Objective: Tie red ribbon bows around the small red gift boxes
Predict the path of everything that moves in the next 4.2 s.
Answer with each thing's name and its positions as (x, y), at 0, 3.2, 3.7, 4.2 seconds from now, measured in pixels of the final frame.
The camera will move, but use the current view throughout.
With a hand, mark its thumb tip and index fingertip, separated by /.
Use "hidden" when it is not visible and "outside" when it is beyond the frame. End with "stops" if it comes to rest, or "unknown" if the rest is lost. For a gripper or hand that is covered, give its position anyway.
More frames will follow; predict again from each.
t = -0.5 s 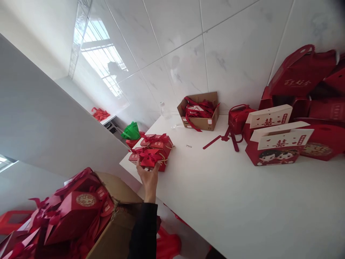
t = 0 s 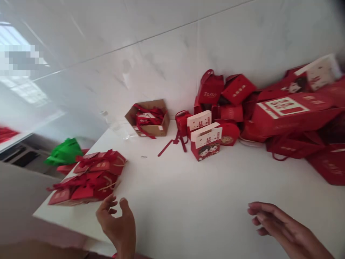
red satin ribbon: hidden hidden (166, 124) (293, 212)
left hand: (126, 192)/(116, 192) (154, 111)/(149, 111) (168, 130)/(167, 137) (239, 206)/(236, 200)

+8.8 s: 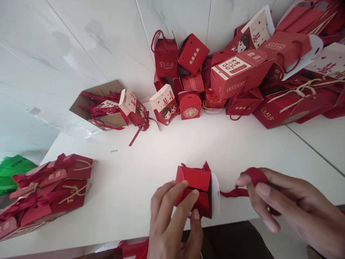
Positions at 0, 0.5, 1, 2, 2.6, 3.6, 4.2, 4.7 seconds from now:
small red gift box with cord handles: (195, 191) (194, 189) (190, 188) (189, 188) (191, 190) (186, 190) (185, 189) (190, 190)
red satin ribbon: (253, 180) (225, 173) (221, 175) (219, 182) (205, 184) (178, 186) (169, 190) (155, 193)
left hand: (184, 206)/(194, 193) (193, 197)/(200, 186) (192, 193)/(189, 183) (189, 194)/(191, 180) (185, 187)/(191, 189) (166, 195)/(164, 189) (164, 187)/(168, 195) (119, 194)/(120, 198)
right hand: (254, 180)/(239, 189) (224, 182)/(208, 179) (223, 178)/(215, 192) (203, 175)/(225, 192) (199, 175)/(202, 182) (181, 181)/(181, 190) (176, 187)/(175, 184) (204, 191)/(198, 165)

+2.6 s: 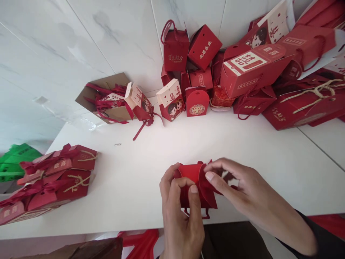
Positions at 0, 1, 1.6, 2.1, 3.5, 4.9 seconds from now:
small red gift box with cord handles: (196, 186) (191, 187) (190, 185) (195, 187) (199, 189) (202, 195)
red satin ribbon: (212, 181) (183, 182) (174, 185) (158, 188) (177, 189) (187, 200)
left hand: (190, 184)/(197, 186) (171, 190)/(168, 184) (169, 182)/(172, 190) (123, 186)/(124, 191) (155, 192)/(166, 186) (191, 179)/(203, 193)
right hand: (206, 173)/(208, 179) (186, 177)/(186, 186) (182, 183)/(180, 180) (210, 188)/(204, 162) (213, 185)/(213, 184) (199, 172)/(192, 172)

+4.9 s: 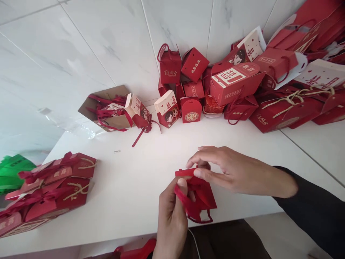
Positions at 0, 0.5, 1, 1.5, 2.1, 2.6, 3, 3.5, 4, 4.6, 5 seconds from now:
small red gift box with cord handles: (197, 191) (199, 189) (199, 187) (202, 186) (197, 185) (203, 184) (202, 185) (203, 184) (199, 186) (205, 186) (205, 186)
red satin ribbon: (184, 196) (178, 196) (180, 195) (192, 192) (194, 188) (197, 186) (183, 190) (191, 182) (187, 202) (187, 195) (191, 186)
left hand: (186, 177)/(199, 191) (177, 172)/(191, 176) (177, 171)/(193, 177) (203, 181)/(196, 169) (200, 183)/(198, 169) (196, 176)/(199, 195) (189, 170)/(198, 173) (194, 172)/(200, 178) (200, 186)/(202, 184) (198, 174)/(200, 193) (192, 173)/(198, 177)
right hand: (193, 170)/(188, 172) (193, 184)/(194, 186) (196, 176)/(196, 176) (197, 180)/(189, 172) (202, 180)/(197, 184) (201, 163)/(199, 167) (201, 178)/(191, 166) (211, 165)/(201, 164) (191, 194)/(178, 193) (192, 169)/(177, 164) (203, 176)/(207, 188)

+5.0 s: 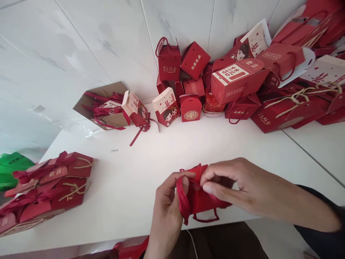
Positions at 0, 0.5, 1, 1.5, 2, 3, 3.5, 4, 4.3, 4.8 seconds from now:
small red gift box with cord handles: (203, 191) (204, 192) (202, 188) (202, 184) (202, 184) (205, 182) (203, 183) (202, 184) (205, 183) (207, 187)
red satin ribbon: (189, 190) (202, 197) (198, 185) (198, 181) (199, 182) (205, 178) (195, 179) (217, 172) (219, 169) (189, 202)
left hand: (190, 176)/(196, 180) (187, 185)/(200, 185) (188, 189)/(197, 189) (183, 192)/(187, 192) (172, 183)/(177, 187) (194, 185)/(199, 180) (191, 181)/(191, 177) (190, 174)/(187, 170) (189, 174)/(191, 175) (199, 168)/(204, 180)
right hand: (201, 180)/(205, 191) (197, 179)/(190, 183) (201, 173)/(205, 179) (211, 159)/(208, 163) (219, 164)/(221, 170) (260, 163)/(256, 162) (202, 182)/(194, 177) (212, 160)/(208, 170) (219, 158)/(211, 166) (204, 183)/(184, 160)

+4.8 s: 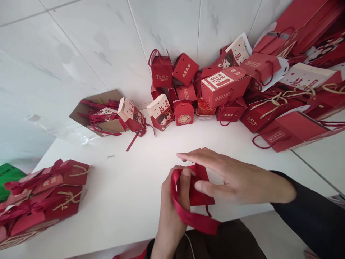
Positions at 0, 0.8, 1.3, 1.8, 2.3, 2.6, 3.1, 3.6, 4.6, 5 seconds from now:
red satin ribbon: (182, 201) (177, 193) (185, 189) (186, 188) (188, 185) (191, 189) (192, 177) (194, 178) (191, 179) (189, 174)
left hand: (191, 169)/(196, 180) (181, 164)/(190, 166) (198, 181)/(198, 181) (194, 175)/(198, 171) (193, 179)/(196, 179) (187, 182)/(195, 171) (190, 180)/(194, 177) (191, 181)/(191, 173) (184, 176)/(181, 182) (172, 170)/(175, 182)
right hand: (196, 183)/(176, 162) (198, 170)/(200, 176) (211, 187)/(212, 190) (200, 176)/(195, 178) (199, 172)/(196, 176) (195, 172)/(188, 178) (196, 170)/(196, 176) (198, 168)/(193, 167) (200, 170)/(201, 176) (203, 170)/(207, 177)

